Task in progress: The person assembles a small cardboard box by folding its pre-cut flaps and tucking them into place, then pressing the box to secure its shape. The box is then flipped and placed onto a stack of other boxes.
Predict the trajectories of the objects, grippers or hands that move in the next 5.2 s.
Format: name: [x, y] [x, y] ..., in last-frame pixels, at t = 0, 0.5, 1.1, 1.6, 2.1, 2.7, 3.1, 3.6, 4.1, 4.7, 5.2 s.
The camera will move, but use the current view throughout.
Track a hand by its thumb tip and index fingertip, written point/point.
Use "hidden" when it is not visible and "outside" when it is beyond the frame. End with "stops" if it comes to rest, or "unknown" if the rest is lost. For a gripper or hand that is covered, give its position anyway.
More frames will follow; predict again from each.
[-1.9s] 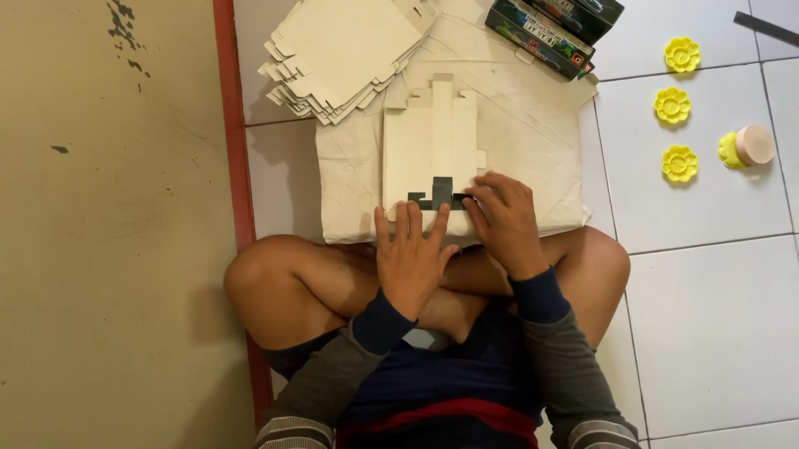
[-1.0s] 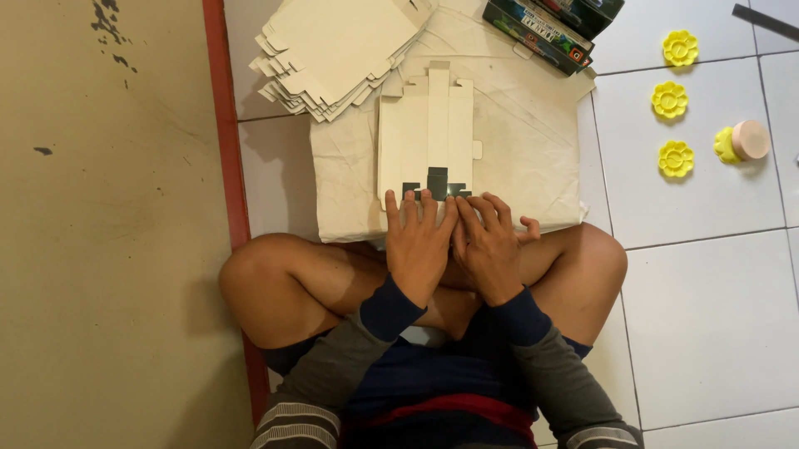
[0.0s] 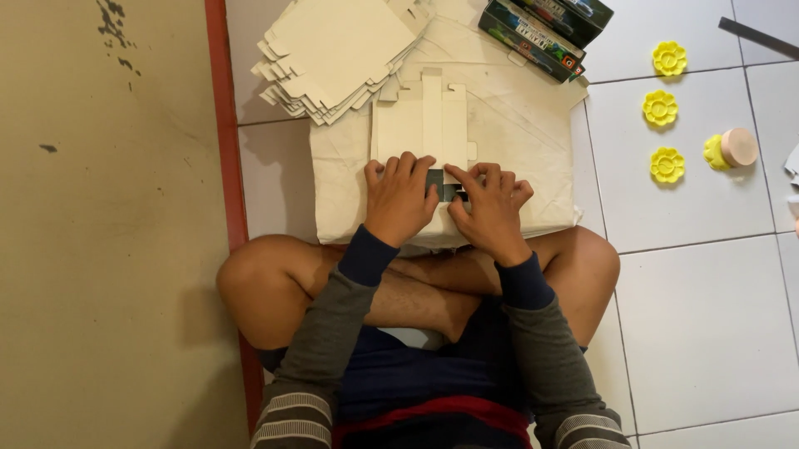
unfolded cardboard box with black printed side: [422, 140] [422, 138] [423, 137] [425, 136] [423, 135] [424, 136] [426, 137] [425, 135] [434, 142] [458, 152] [459, 153]
left hand: [433, 187]/[432, 160] [431, 183]/[434, 162] [429, 183]/[430, 172] [431, 182]/[436, 169] [429, 182]/[434, 173] [428, 182]/[436, 177] [432, 182]/[437, 178] [432, 180]/[435, 182] [424, 202]/[428, 190] [437, 198]/[443, 177] [440, 196]/[438, 186]
right hand: [456, 201]/[448, 167] [451, 195]/[448, 167] [452, 193]/[446, 164] [451, 191]/[445, 165] [452, 193]/[442, 177] [440, 179]/[441, 175] [444, 180]/[444, 179] [450, 172]/[453, 168] [469, 185]/[459, 174] [448, 212]/[446, 188] [449, 194]/[453, 189]

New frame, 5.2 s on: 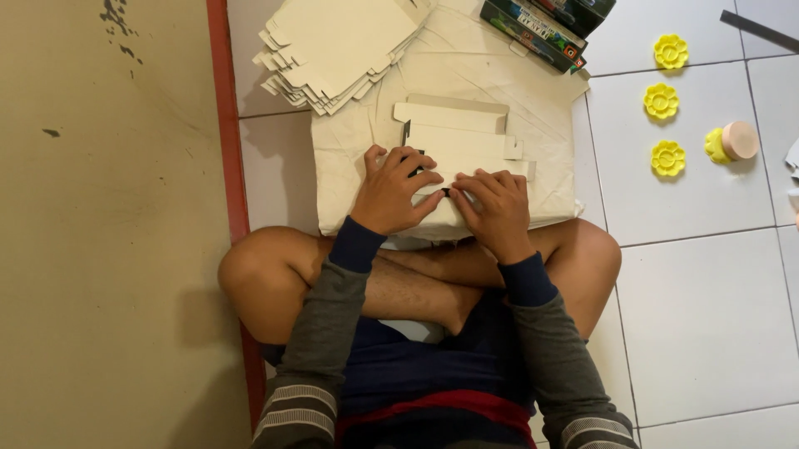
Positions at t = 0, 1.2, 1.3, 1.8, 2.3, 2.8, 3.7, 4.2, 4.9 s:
unfolded cardboard box with black printed side: [458, 148] [445, 148] [447, 148] [448, 146] [441, 148] [455, 155] [471, 124] [471, 132] [465, 130]
right hand: [449, 190]/[453, 184] [451, 185]/[450, 178] [455, 188]/[452, 188] [458, 192]/[450, 184] [451, 185]/[448, 185] [517, 191]/[510, 172] [452, 206]/[458, 172] [448, 195]/[458, 175] [463, 185]/[470, 161]

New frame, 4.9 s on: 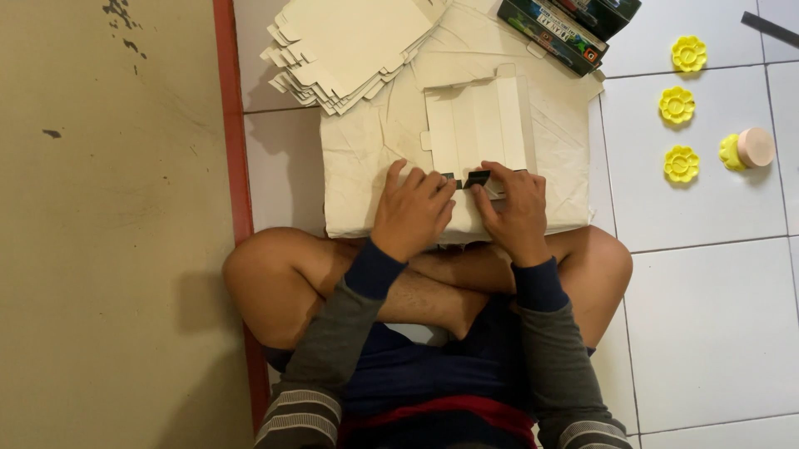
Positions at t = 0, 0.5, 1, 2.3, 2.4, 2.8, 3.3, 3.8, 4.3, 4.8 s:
left hand: [452, 198]/[453, 185] [465, 209]/[454, 186] [467, 214]/[457, 190] [460, 198]/[450, 199] [459, 195]/[450, 196] [453, 191]/[458, 162] [448, 189]/[452, 152] [457, 187]/[455, 170] stops
right hand: [473, 188]/[482, 163] [466, 186]/[470, 184] [470, 188]/[473, 188] [464, 177]/[471, 165] [464, 177]/[471, 157] [462, 179]/[464, 149] [457, 183]/[468, 165] [464, 178]/[466, 166] [466, 173]/[466, 171] [467, 176]/[466, 160]

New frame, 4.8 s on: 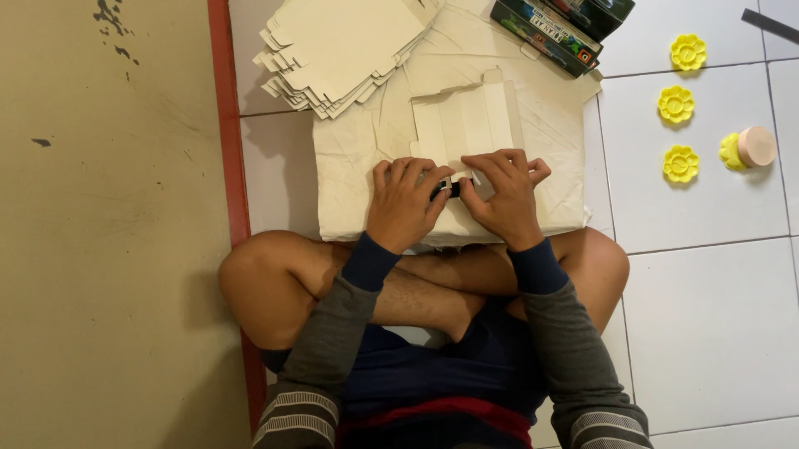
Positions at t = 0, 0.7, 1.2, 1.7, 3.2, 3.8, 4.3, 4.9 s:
unfolded cardboard box with black printed side: [467, 136] [464, 136] [464, 136] [462, 137] [463, 134] [446, 129] stops
left hand: [448, 190]/[451, 172] [448, 184]/[448, 180] [449, 180]/[447, 180] [445, 180]/[450, 169] [455, 195]/[461, 189] [453, 188]/[449, 177] [453, 197]/[465, 185] [460, 202]/[467, 185]
right hand: [463, 178]/[461, 162] [461, 181]/[463, 181] [464, 179]/[464, 179] [478, 210]/[481, 190] [476, 186]/[477, 176] [477, 178]/[481, 176] [474, 178]/[480, 176] [482, 182]/[482, 178]

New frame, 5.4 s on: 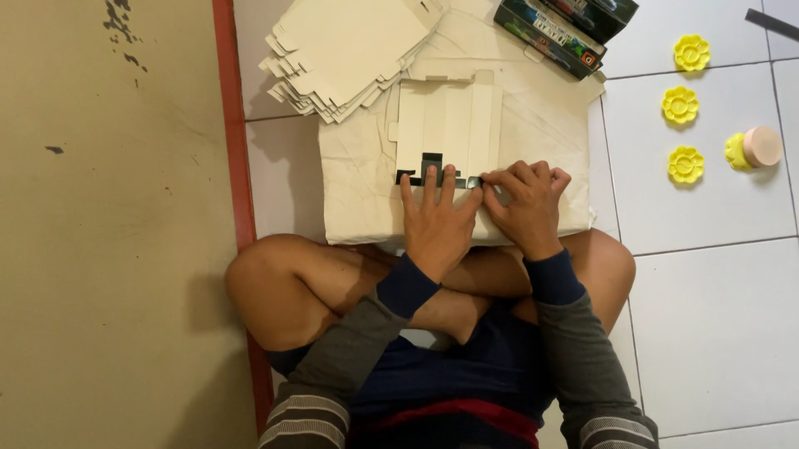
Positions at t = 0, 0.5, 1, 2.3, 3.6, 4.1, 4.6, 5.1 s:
unfolded cardboard box with black printed side: [448, 132] [459, 142] [450, 148] [468, 147] [474, 152] [511, 181] [450, 185] [468, 149]
left hand: [473, 207]/[475, 190] [464, 211]/[451, 199] [429, 196]/[423, 193] [446, 212]/[447, 196] [445, 201]/[457, 164] [382, 218]/[445, 169] [409, 166]/[405, 136] [423, 172]/[417, 152]
right hand: [485, 183]/[485, 182] [495, 186]/[486, 174] [473, 191]/[474, 185] [474, 194]/[473, 188] [487, 195]/[491, 194] [536, 186]/[547, 178] [500, 171]/[511, 170] [487, 99]/[483, 98]

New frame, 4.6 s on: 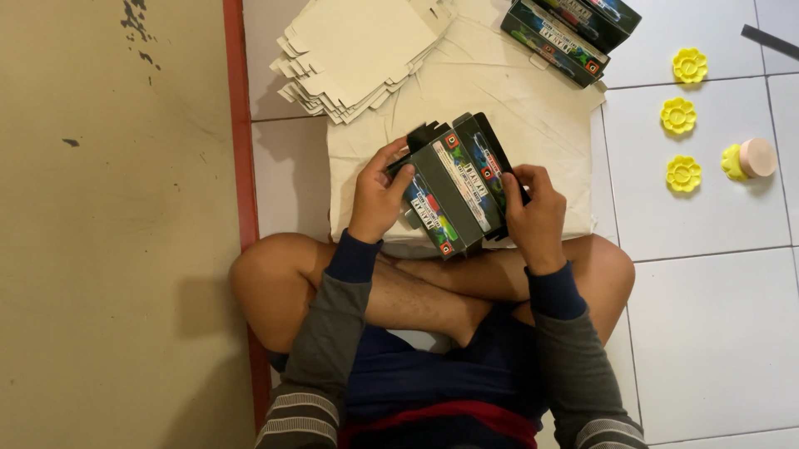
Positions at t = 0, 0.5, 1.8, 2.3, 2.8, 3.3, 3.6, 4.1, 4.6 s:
unfolded cardboard box with black printed side: [454, 186] [472, 151] [460, 126] [460, 123] [456, 117] [457, 111] [460, 119] [457, 125] [461, 131]
left hand: [414, 167]/[411, 137] [428, 174]/[423, 154] [413, 152]/[405, 139] [409, 141]/[395, 136] [407, 135]/[403, 107] [399, 137]/[401, 105] [396, 136]/[399, 105] [399, 142]/[393, 101] [395, 138]/[393, 102]
right hand: [503, 173]/[514, 173] [492, 103]/[487, 102] [474, 129]/[500, 94] [523, 109]/[543, 87] [504, 109]/[514, 110] [533, 101]/[560, 83] [516, 104]/[545, 78] [508, 109]/[516, 106] [499, 147]/[513, 99]

